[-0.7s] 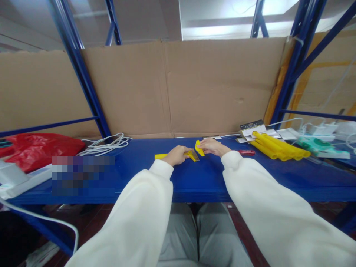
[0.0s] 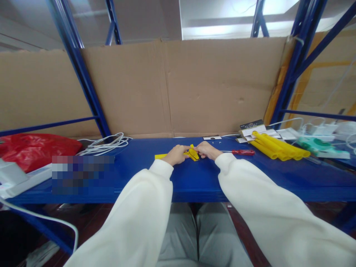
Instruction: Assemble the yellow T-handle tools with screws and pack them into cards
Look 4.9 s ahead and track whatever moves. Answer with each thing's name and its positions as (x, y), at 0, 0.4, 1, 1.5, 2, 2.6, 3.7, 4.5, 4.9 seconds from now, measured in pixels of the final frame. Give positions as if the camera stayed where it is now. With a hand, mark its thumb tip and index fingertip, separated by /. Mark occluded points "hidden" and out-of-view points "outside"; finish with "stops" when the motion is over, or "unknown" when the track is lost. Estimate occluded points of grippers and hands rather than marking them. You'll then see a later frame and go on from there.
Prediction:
small yellow cover plate: (194, 152) (194, 153) (196, 151) (198, 152) (196, 149) (196, 152) (199, 157) stops
left hand: (188, 157)/(192, 148) (188, 156)/(193, 151) (190, 153)/(195, 152) (193, 153)/(198, 150) (191, 151)/(195, 148) (191, 154)/(195, 150) (193, 157)/(197, 156) stops

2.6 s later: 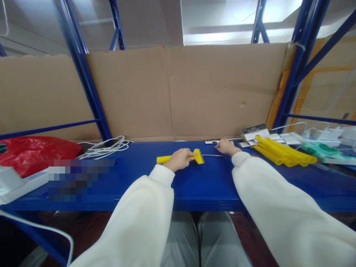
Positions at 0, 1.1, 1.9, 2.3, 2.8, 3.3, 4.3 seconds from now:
left hand: (193, 158)/(196, 155) (195, 162)/(199, 161) (195, 161)/(200, 159) (195, 162)/(200, 161) (196, 162)/(200, 161) (194, 157)/(198, 157) (190, 157)/(198, 149)
right hand: (218, 148)/(214, 148) (200, 153)/(200, 154) (200, 153)/(199, 155) (202, 153)/(201, 155) (200, 153)/(199, 148) (197, 156)/(198, 156) (196, 156)/(198, 155)

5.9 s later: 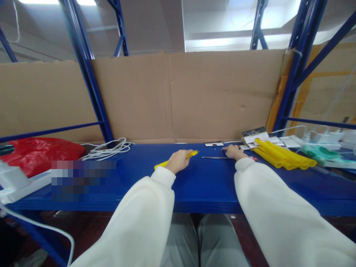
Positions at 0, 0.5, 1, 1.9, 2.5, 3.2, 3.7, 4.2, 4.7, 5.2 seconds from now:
yellow T-handle scraper body: (177, 159) (178, 159) (178, 159) (177, 159) (177, 159) (181, 152) (185, 168) (185, 168) (185, 168) hidden
left hand: (188, 156)/(194, 152) (189, 157)/(195, 152) (190, 157)/(195, 152) (189, 157)/(195, 151) (189, 157)/(195, 151) (186, 138)/(185, 137) (194, 157)/(196, 155) stops

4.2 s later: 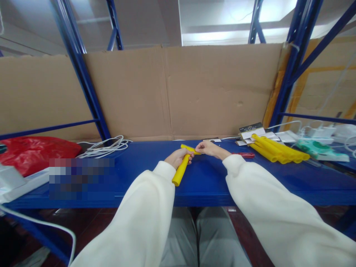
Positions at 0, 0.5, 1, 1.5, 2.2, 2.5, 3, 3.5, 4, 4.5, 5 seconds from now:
red-handled screwdriver: (241, 155) (241, 155) (241, 155) (241, 155) (241, 155) (241, 155) (241, 155) (228, 153) (226, 147) (225, 147) (218, 143)
right hand: (195, 151)/(196, 152) (195, 151)/(196, 152) (194, 150)/(196, 147) (193, 150)/(196, 150) (193, 150)/(197, 148) (198, 138)/(197, 140) (238, 154)/(237, 150) (233, 155)/(234, 154) (231, 146)/(232, 146) (230, 146)/(231, 146) (225, 140)/(222, 141)

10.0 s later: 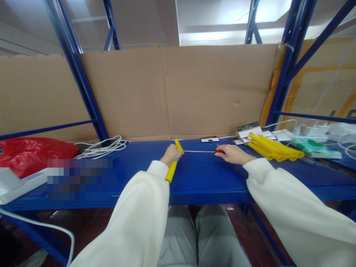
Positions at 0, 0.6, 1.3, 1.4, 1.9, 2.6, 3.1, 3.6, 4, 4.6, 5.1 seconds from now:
yellow T-handle scraper body: (174, 161) (174, 161) (174, 161) (174, 161) (175, 161) (177, 162) (174, 153) (177, 156) stops
red-handled screwdriver: (211, 152) (211, 152) (211, 152) (211, 152) (212, 151) (224, 149) (223, 149) (215, 148) stops
left hand: (181, 154)/(181, 155) (181, 155)/(181, 156) (181, 155)/(181, 155) (181, 154)/(181, 155) (182, 155)/(182, 155) (184, 154)/(184, 154) (181, 148)/(183, 139) (183, 156)/(190, 150) stops
right hand: (216, 153)/(217, 154) (216, 153)/(217, 154) (216, 154)/(217, 154) (216, 153)/(217, 154) (217, 152)/(217, 153) (226, 149)/(226, 149) (226, 150)/(224, 147) (219, 146)/(213, 145) (214, 144)/(210, 146) (213, 145)/(211, 146) (206, 144)/(205, 146)

